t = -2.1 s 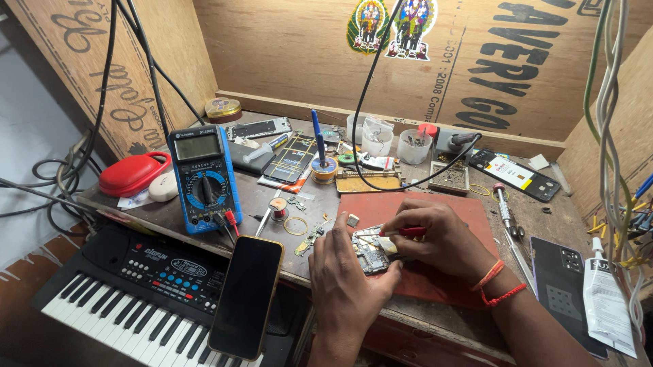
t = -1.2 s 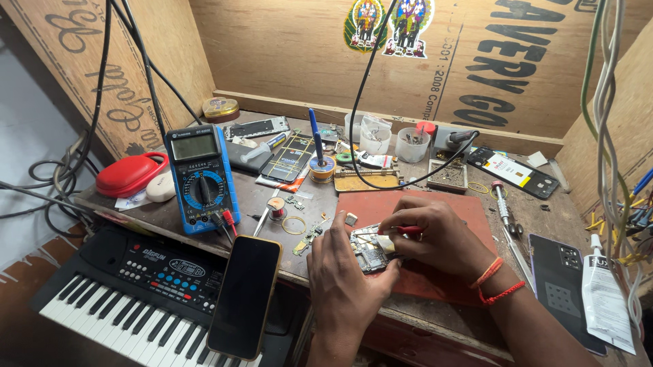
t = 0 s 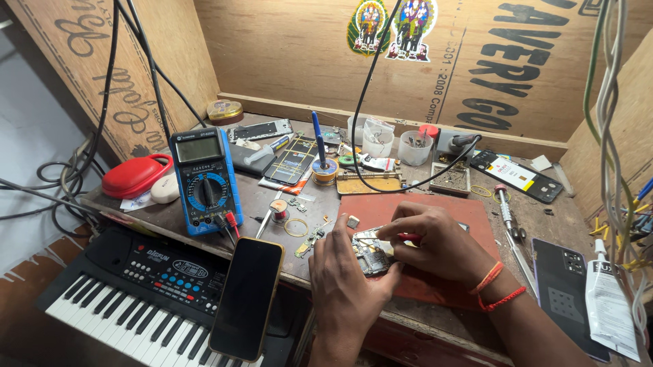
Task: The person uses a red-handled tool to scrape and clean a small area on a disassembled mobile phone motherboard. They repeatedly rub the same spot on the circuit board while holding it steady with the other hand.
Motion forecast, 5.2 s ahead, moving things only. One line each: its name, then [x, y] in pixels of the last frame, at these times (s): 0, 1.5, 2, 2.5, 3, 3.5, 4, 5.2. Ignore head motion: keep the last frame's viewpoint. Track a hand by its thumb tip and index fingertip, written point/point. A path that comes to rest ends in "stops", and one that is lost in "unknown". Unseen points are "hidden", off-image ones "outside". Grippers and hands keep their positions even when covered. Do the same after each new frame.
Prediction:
red-handled precision screwdriver: [407, 236] [410, 237] [408, 237] [408, 238] [405, 229] [442, 188] [510, 182] [454, 204]
right hand: [396, 249]/[378, 236] [395, 247]/[383, 236] [392, 249]/[385, 239] [392, 250]/[395, 244] [393, 245]/[399, 230] [428, 199]/[450, 166] [510, 182]/[538, 151] [435, 215]/[441, 202]

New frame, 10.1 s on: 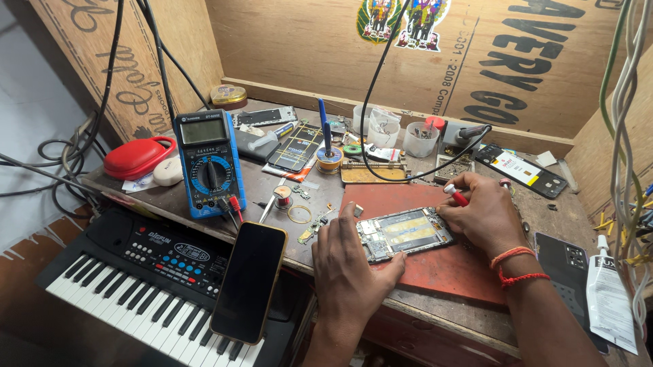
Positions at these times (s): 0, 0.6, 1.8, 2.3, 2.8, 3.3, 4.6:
left hand: [400, 256]/[351, 205] [401, 256]/[351, 204] [428, 208]/[429, 202] [432, 210]/[429, 206] [425, 202]/[429, 196] [422, 200]/[428, 194] [426, 209]/[429, 203]
right hand: [442, 212]/[450, 195] [440, 210]/[450, 193] [436, 210]/[454, 186] [436, 209]/[455, 185] [436, 209]/[450, 192] [434, 207]/[448, 197] [449, 196]/[450, 188]

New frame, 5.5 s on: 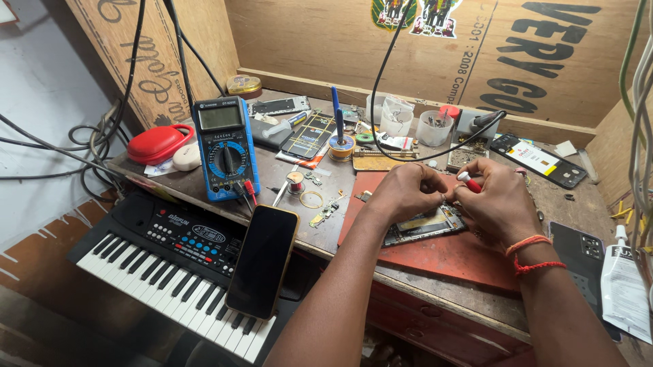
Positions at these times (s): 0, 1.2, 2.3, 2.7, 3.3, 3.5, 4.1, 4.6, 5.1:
red-handled precision screwdriver: [472, 185] [476, 183] [489, 164] [477, 175] stops
right hand: [457, 191]/[465, 179] [449, 192]/[462, 183] [494, 148]/[483, 162] [486, 143]/[480, 174] [490, 143]/[482, 173] [483, 145]/[477, 178] [495, 142]/[488, 172] [492, 143]/[484, 173] [489, 144]/[482, 173]

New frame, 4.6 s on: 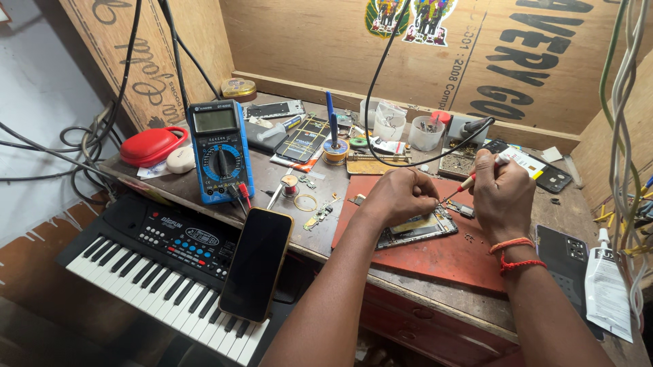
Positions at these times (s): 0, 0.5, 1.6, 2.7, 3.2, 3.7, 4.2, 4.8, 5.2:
red-handled precision screwdriver: [472, 178] [471, 178] [468, 184] [469, 184] [469, 185] [467, 184] [468, 184] [465, 185] [460, 191]
right hand: [482, 148]/[474, 177] [479, 149]/[472, 177] [443, 201]/[455, 187] [444, 201]/[458, 184] [443, 199]/[459, 181] [443, 202]/[458, 181] [444, 201]/[455, 188] [449, 197]/[445, 194] [449, 206]/[442, 199]

